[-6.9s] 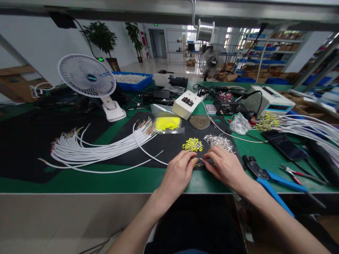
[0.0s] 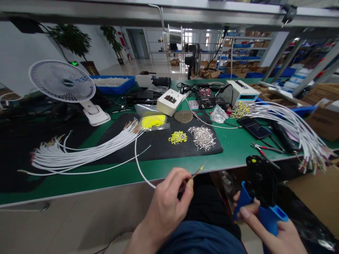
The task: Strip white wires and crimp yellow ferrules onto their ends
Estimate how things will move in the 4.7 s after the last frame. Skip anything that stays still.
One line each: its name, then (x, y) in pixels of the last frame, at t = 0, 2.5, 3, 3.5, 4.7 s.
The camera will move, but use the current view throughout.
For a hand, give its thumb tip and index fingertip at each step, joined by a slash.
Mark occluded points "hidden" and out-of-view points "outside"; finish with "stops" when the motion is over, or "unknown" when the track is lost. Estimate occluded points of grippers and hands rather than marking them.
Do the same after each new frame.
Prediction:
blue-handled crimping tool: (262, 196) hidden (222, 213) (223, 217) (229, 221)
white multi-core cable: (143, 176) (142, 242) (135, 250) (136, 251) (140, 252)
yellow ferrule: (254, 161) hidden hidden hidden (217, 210)
left hand: (190, 182)/(192, 181) (202, 189)/(206, 186) (195, 197)/(200, 195) (194, 202)/(200, 199) (205, 213)/(217, 217)

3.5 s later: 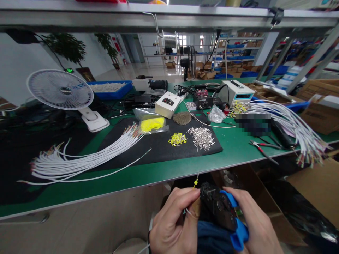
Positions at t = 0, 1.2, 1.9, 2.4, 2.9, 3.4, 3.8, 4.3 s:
blue-handled crimping tool: (225, 213) (231, 217) (236, 224) (238, 202) (259, 199) (259, 197) (256, 195) (249, 195)
white multi-core cable: (143, 249) (150, 246) outside (188, 183) (145, 147) (151, 153) stops
yellow ferrule: hidden (219, 206) (226, 209) (196, 174) hidden hidden hidden hidden
left hand: (196, 200)/(202, 197) (207, 209)/(219, 212) (214, 213)/(226, 218) (182, 182)/(189, 174) (204, 144)/(207, 145) (186, 149)/(188, 145) (179, 147)/(180, 146) (204, 180)/(205, 177)
right hand: (237, 219)/(224, 193) (226, 216)/(219, 199) (223, 224)/(220, 203) (226, 214)/(221, 194) (242, 208)/(234, 191) (247, 203)/(233, 192) (247, 190)/(231, 186) (239, 202)/(229, 181)

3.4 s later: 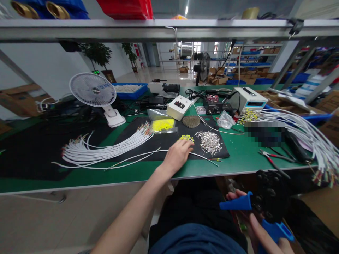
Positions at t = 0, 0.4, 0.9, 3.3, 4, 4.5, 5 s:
blue-handled crimping tool: (264, 206) (261, 205) (254, 203) hidden hidden hidden hidden
yellow ferrule: hidden hidden (214, 181) (228, 191) (227, 197) hidden hidden
left hand: (194, 151)/(195, 147) (187, 148)/(187, 147) (210, 180)/(210, 178) (224, 193)/(225, 191) (223, 197)/(227, 196) (224, 202)/(226, 200) (205, 203)/(214, 197)
right hand: (250, 211)/(238, 198) (252, 199)/(236, 192) (242, 207)/(234, 187) unknown

